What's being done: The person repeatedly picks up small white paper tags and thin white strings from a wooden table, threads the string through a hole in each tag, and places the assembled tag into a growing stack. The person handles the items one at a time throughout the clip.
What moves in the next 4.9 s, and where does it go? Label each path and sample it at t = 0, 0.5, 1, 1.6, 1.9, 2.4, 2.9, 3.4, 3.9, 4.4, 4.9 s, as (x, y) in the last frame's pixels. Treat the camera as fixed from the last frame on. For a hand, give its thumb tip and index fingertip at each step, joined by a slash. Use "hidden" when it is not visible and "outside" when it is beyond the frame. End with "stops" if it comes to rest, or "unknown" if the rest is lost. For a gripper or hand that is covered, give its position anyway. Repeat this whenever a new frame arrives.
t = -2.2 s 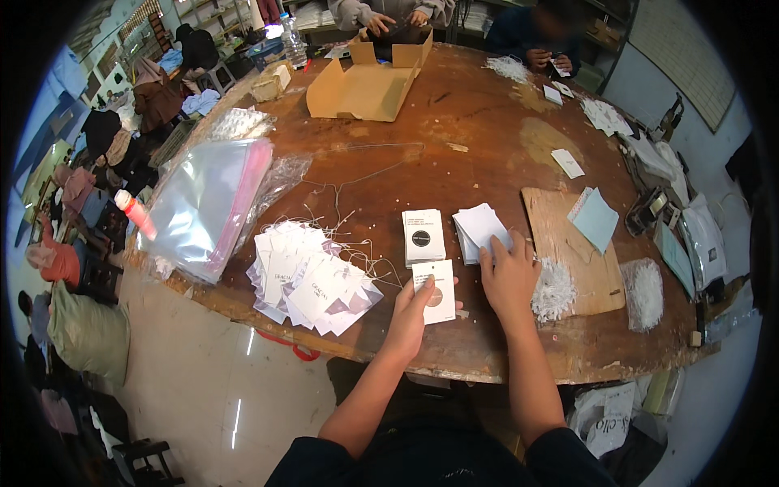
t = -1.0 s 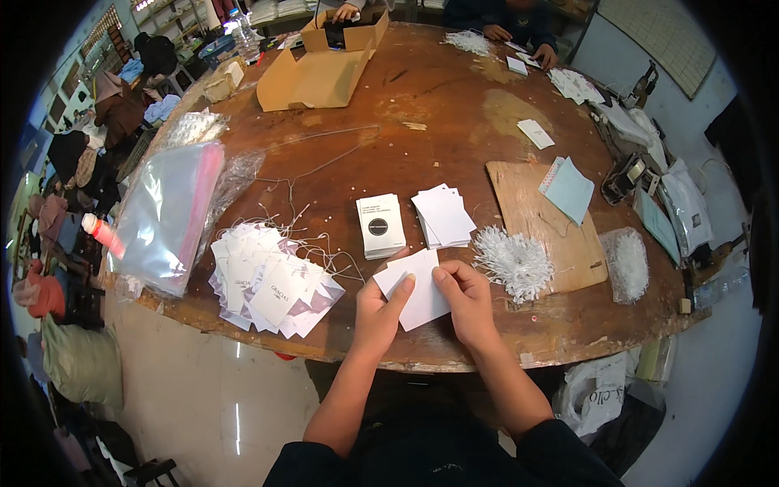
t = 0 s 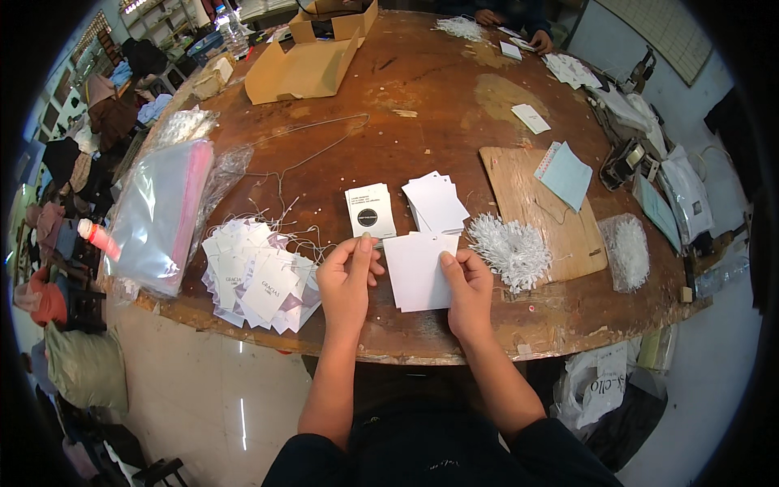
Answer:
printed tag with black circle: (439, 262) (451, 259) (448, 262) (448, 271) (449, 273) (446, 274) (445, 275) (438, 274) (440, 280) (455, 307) (424, 279)
white and lilac paper tag: (421, 272) (433, 268) (428, 276) (426, 280) (425, 282) (423, 286) (423, 287) (411, 289) (415, 291) (425, 309) (397, 292)
white and lilac paper tag: (413, 272) (387, 242) (371, 215) stops
thin white string: hidden hidden hidden hidden hidden hidden hidden (511, 231) (556, 238) (461, 254) (451, 268)
left hand: (369, 243)/(374, 245) (360, 224)/(360, 223) (393, 242)/(381, 229) (414, 265)/(409, 260) (415, 271)/(410, 262) (416, 276)/(410, 256) (421, 277)/(420, 263) (407, 279)/(405, 267) (411, 283)/(411, 273) (419, 296)/(421, 279) (391, 282)/(391, 267)
right hand: (444, 256)/(439, 262) (457, 249)/(454, 261) (451, 253)/(449, 262) (447, 257)/(449, 264) (450, 257)/(446, 261) (444, 261)/(442, 258) (444, 262)/(442, 261) (503, 226)/(508, 220) (565, 219)/(558, 216) (468, 250)/(467, 238) (468, 268)/(468, 276)

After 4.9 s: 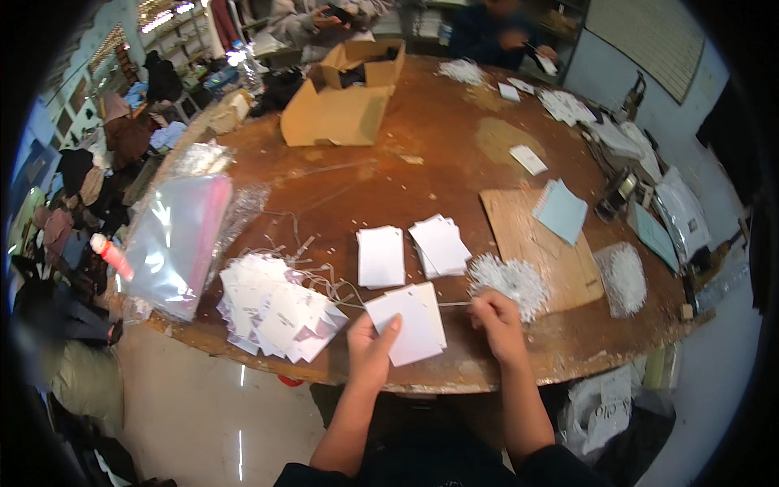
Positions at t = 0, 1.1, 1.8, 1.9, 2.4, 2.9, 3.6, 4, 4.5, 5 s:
white and lilac paper tag: (404, 326) (416, 326) (351, 343) (296, 316) (283, 308) (283, 307) (264, 307) stops
white and lilac paper tag: (381, 257) (381, 257) (381, 257) (381, 257) (379, 257) (381, 256) (357, 313) (354, 314) stops
thin white string: (454, 304) (434, 297) (411, 294) (359, 293) hidden hidden hidden hidden hidden hidden
left hand: (399, 317)/(399, 303) (414, 324)/(411, 313) (354, 342)/(351, 324) (292, 323)/(273, 301) (248, 311)/(245, 289) (305, 308)/(288, 292) (352, 307)/(350, 297) (348, 308)/(348, 298) stops
right hand: (470, 304)/(470, 311) (436, 305)/(438, 302) (453, 266)/(454, 281) (438, 252)/(440, 259) (387, 253)/(402, 230) (382, 255)/(402, 227) (384, 265)/(394, 231) (386, 281)/(387, 231) (385, 283)/(385, 241) (386, 273)/(388, 233)

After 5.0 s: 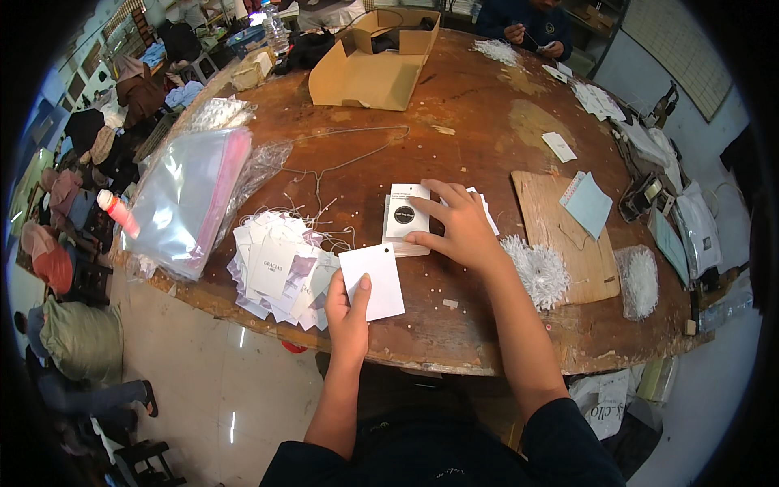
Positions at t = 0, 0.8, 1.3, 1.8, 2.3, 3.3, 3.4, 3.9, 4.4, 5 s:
white and lilac paper tag: (372, 282) (415, 283) (426, 284) (423, 288) (423, 290) (422, 292) (423, 291) (421, 291) (430, 311) (414, 298)
printed tag with black circle: (407, 212) (442, 279) (456, 278) (452, 280) (453, 286) (453, 288) (454, 287) (452, 287) (460, 313) (442, 290)
thin white string: hidden hidden hidden hidden (537, 259) (551, 254) (547, 264) (571, 253) (527, 264) (461, 279)
left hand: (364, 276)/(364, 265) (407, 276)/(399, 261) (423, 281)/(417, 266) (427, 283)/(423, 271) (426, 287)/(423, 279) (426, 289)/(422, 278) (426, 289)/(422, 279) (426, 287)/(420, 275) (430, 307)/(435, 292) (418, 296)/(414, 286)
right hand: (412, 242)/(418, 200) (437, 274)/(438, 248) (449, 268)/(449, 261) (446, 268)/(442, 263) (541, 260)/(549, 254) (562, 250)/(554, 247) (558, 250)/(550, 247) (579, 244)/(568, 253) (437, 304)/(434, 294) (459, 282)/(470, 290)

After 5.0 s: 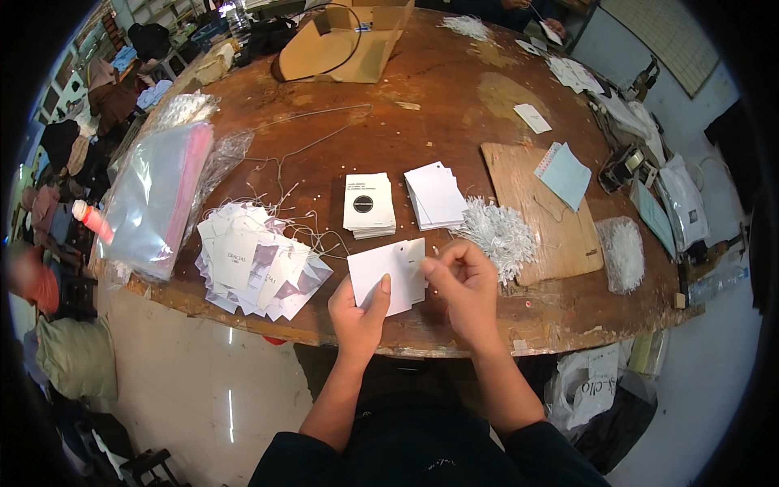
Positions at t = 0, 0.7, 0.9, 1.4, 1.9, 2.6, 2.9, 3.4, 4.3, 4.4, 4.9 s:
white and lilac paper tag: (380, 280) (377, 282) (384, 281) (308, 269) (273, 266) (246, 260) stops
printed tag with black circle: (410, 270) (405, 268) (394, 271) (313, 264) hidden hidden hidden hidden hidden hidden hidden
thin white string: (427, 257) (403, 254) (407, 255) (384, 221) hidden hidden hidden hidden hidden hidden hidden
printed tag with black circle: (368, 201) (368, 201) (368, 201) (368, 201) (368, 201) (376, 258) (379, 259) (378, 260) (379, 249) stops
white and lilac paper tag: hidden (432, 191) (432, 191) (432, 191) (432, 191) (430, 191) (431, 191) (448, 173) (378, 278) stops
left hand: (385, 278)/(381, 268) (382, 284)/(376, 273) (385, 287)/(384, 274) (318, 287)/(321, 281) (297, 274)/(273, 254) (363, 260)/(361, 242) (363, 262)/(361, 245) (362, 261)/(361, 245) (373, 266)/(378, 252) (373, 266)/(378, 252) (366, 262)/(379, 249)
right hand: (425, 260)/(438, 269) (407, 264)/(411, 262) (409, 259)/(411, 258) (417, 199)/(421, 210) (368, 233)/(369, 193) (423, 205)/(443, 174) (429, 213)/(453, 201) (444, 202)/(459, 192) (403, 274)/(415, 251) (402, 272)/(414, 250) (401, 265)/(414, 249)

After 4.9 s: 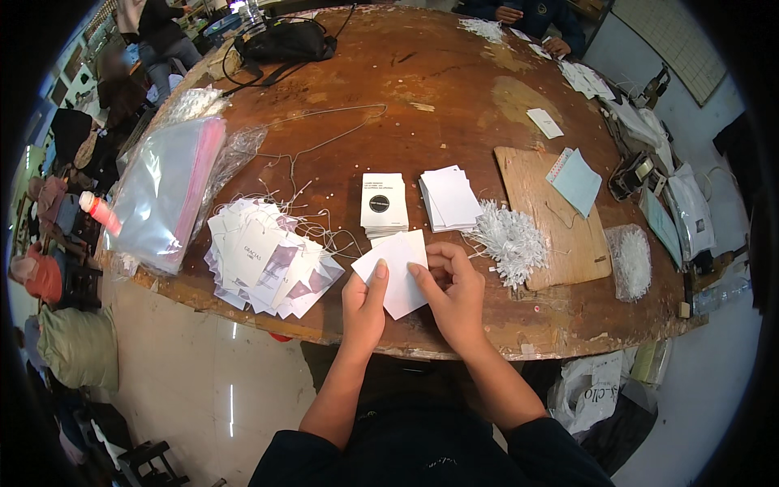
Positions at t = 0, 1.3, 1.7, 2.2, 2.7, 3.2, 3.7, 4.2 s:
printed tag with black circle: (392, 247) (407, 249) (410, 249) (411, 249) (412, 252) (452, 307) (453, 314) (411, 262)
white and lilac paper tag: (392, 276) (393, 275) (395, 276) (396, 278) (397, 281) (437, 330) (435, 332) (399, 287)
thin white string: hidden hidden (525, 262) (548, 239) (537, 226) (426, 251) (441, 280) (435, 257)
left hand: (379, 262)/(391, 250) (391, 267)/(388, 255) (394, 269)/(389, 257) (394, 270)/(389, 257) (395, 272)/(392, 260) (433, 321)/(439, 303) (438, 328)/(439, 312) (403, 279)/(395, 256)
right hand: (414, 266)/(426, 250) (523, 251)/(534, 242) (529, 257)/(532, 255) (546, 234)/(543, 247) (539, 219)/(529, 238) (448, 257)/(433, 264) (457, 258)/(446, 264) (444, 257)/(444, 257)

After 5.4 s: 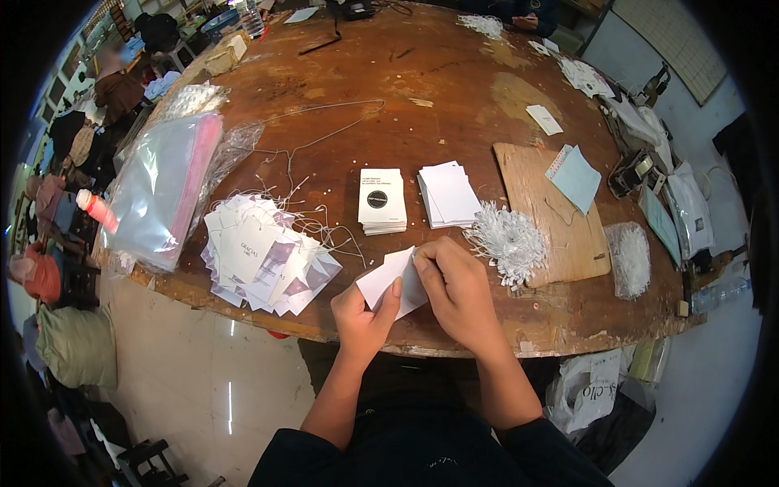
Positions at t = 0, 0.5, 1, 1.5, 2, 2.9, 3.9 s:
white and lilac paper tag: (392, 285) (384, 271) (282, 255) (276, 254) (265, 255) stops
printed tag with black circle: (381, 195) (381, 195) (381, 197) (383, 195) (382, 250) (390, 261) (383, 238)
white and lilac paper tag: (449, 192) (449, 192) (449, 192) (449, 192) (449, 192) (446, 188) (380, 269)
left hand: (397, 282)/(389, 269) (389, 283)/(396, 273) (277, 267)/(271, 244) (324, 259)/(308, 242) (371, 251)/(380, 239) (384, 264)/(387, 254) (376, 260)/(384, 249)
right hand: (422, 262)/(422, 261) (416, 263)/(416, 271) (386, 212)/(397, 176) (385, 226)/(388, 185) (413, 249)/(418, 200) (447, 214)/(466, 210) (398, 290)/(412, 254)

